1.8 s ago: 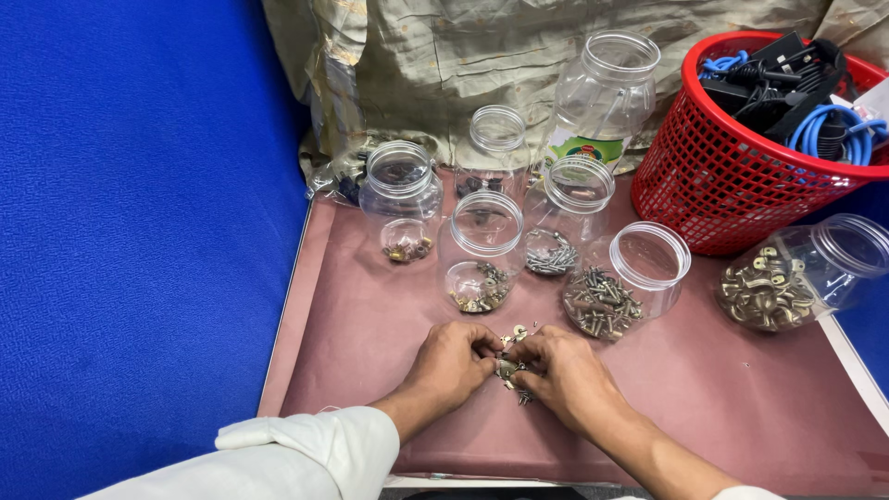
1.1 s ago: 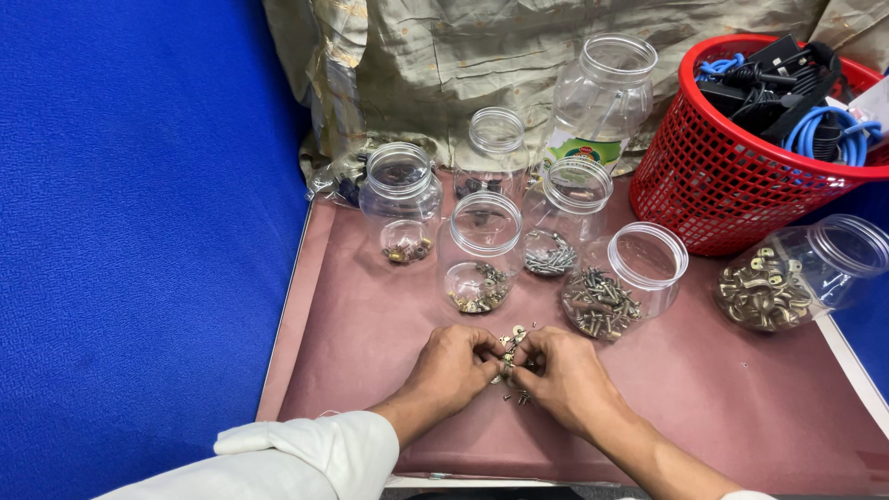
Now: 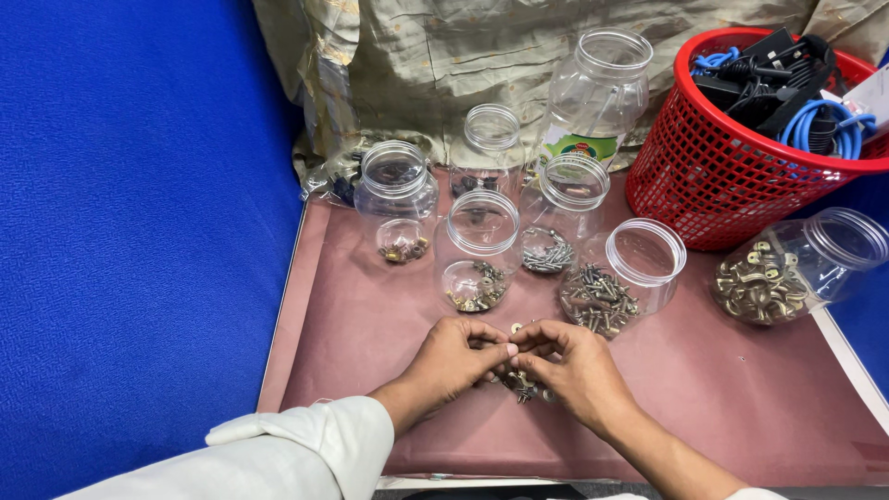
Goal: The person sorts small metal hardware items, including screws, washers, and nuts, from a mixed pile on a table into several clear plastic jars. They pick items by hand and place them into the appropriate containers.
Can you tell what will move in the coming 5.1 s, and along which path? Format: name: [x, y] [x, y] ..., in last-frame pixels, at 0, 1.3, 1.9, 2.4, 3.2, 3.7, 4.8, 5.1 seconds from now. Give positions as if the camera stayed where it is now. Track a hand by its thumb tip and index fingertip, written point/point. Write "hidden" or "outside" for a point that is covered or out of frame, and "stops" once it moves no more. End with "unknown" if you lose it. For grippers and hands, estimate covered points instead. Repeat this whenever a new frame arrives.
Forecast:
small dark nut: hidden [509, 345] [505, 219] hidden hidden hidden hidden hidden
left hand: [513, 350]/[513, 349] [502, 344]/[507, 345] [490, 337]/[495, 344] [497, 334]/[501, 340] [502, 322]/[504, 324] [490, 329]/[495, 327] [493, 375]/[491, 365] [502, 353]/[496, 348]
right hand: [518, 360]/[511, 342] [520, 352]/[511, 340] [518, 221]/[523, 216] [534, 247]/[537, 249] [510, 224]/[514, 215] [527, 214]/[528, 207] [526, 350]/[527, 331] [516, 345]/[515, 346]

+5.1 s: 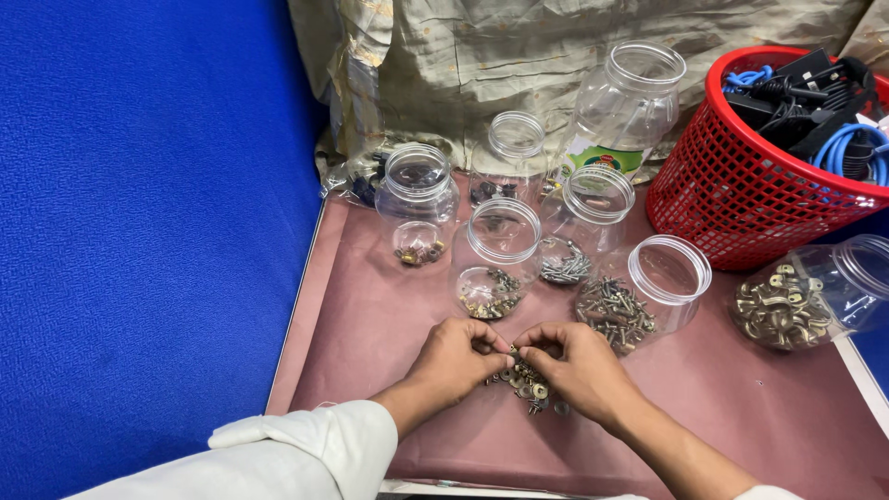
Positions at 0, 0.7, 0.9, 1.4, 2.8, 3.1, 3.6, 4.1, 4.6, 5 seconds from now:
small metal fastener: [513, 349] [509, 232] hidden hidden hidden hidden hidden hidden hidden hidden
left hand: [509, 362]/[504, 356] [497, 371]/[503, 360] [494, 370]/[498, 358] [498, 383]/[501, 365] [486, 333]/[487, 344] [488, 361]/[492, 355] stops
right hand: [524, 355]/[523, 355] [516, 233]/[524, 221] [529, 230]/[534, 221] [532, 352]/[528, 345] [534, 297]/[535, 296] [519, 387]/[520, 372] [517, 380]/[522, 332] [535, 357]/[524, 334] [541, 360]/[531, 333] [533, 365]/[516, 338]

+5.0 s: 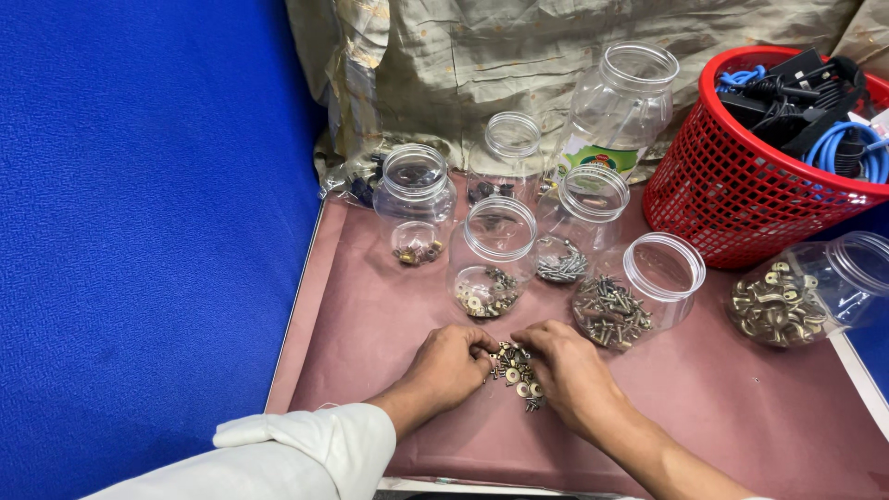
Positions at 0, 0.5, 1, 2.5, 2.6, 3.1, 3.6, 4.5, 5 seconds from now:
left hand: [489, 363]/[494, 352] [486, 363]/[493, 352] [489, 365]/[492, 325] [490, 365]/[496, 352] [491, 367]/[496, 352] [507, 356]/[505, 352] [477, 288]/[484, 330] [483, 341]/[484, 335] [488, 372]/[488, 344]
right hand: [533, 364]/[516, 337] [517, 384]/[509, 361] [528, 372]/[525, 366] [530, 356]/[529, 344] [528, 372]/[527, 359] [518, 360]/[519, 363] [532, 221]/[531, 217] [549, 244]/[548, 232] [542, 306]/[537, 291]

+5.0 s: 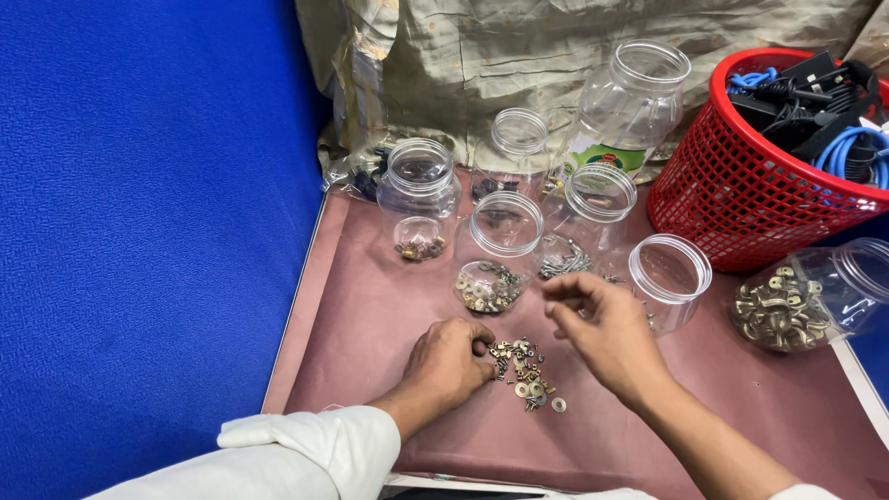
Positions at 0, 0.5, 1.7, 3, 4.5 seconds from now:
left hand: [490, 371]/[490, 342] [503, 372]/[496, 346] [523, 385]/[514, 372] [530, 319]/[533, 314] [489, 356]/[488, 344]
right hand: [547, 306]/[542, 291] [544, 384]/[539, 364] [551, 305]/[550, 306] [546, 319]/[536, 318] [533, 355]/[518, 334]

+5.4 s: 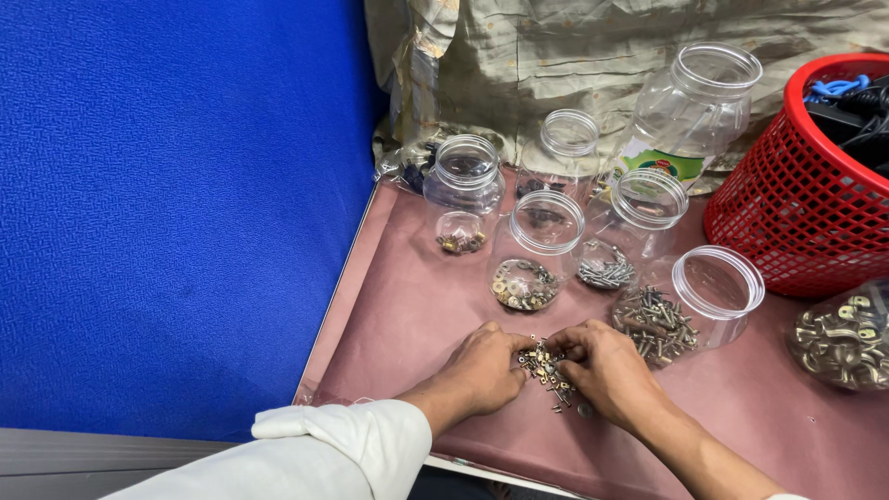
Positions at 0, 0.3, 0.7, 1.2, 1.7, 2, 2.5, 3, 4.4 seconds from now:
small dark washer: hidden hidden hidden hidden hidden hidden [550, 349] [570, 282] hidden
left hand: [526, 375]/[533, 341] [522, 373]/[534, 343] [521, 374]/[529, 343] [524, 380]/[529, 347] [520, 379]/[525, 348] [520, 380]/[524, 352] [530, 361]/[531, 341] [533, 296]/[524, 304] [513, 346]/[521, 318]
right hand: [563, 368]/[548, 343] [576, 359]/[563, 344] [580, 409]/[583, 376] [559, 367]/[546, 332] [549, 367]/[541, 342] [549, 368]/[553, 357] [555, 358]/[558, 359] [581, 287]/[575, 286] [552, 354]/[530, 333]

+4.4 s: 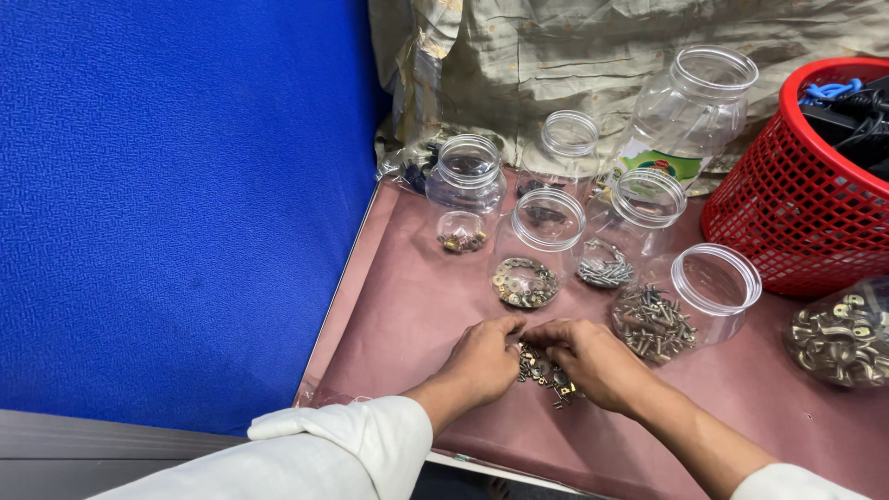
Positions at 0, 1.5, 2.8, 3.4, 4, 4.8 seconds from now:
shiny metal washer: hidden [550, 336] [566, 310] hidden hidden hidden
flat metal washer: hidden hidden [578, 392] [578, 392] [578, 392] [565, 362]
left hand: [514, 344]/[522, 316] [543, 348]/[538, 346] [530, 301]/[518, 300] [501, 282]/[497, 229] [493, 306]/[481, 275] [521, 357]/[514, 324]
right hand: [552, 352]/[531, 331] [557, 346]/[550, 349] [577, 307]/[568, 306] [569, 224]/[562, 214] [579, 283]/[575, 277] [560, 373]/[560, 363]

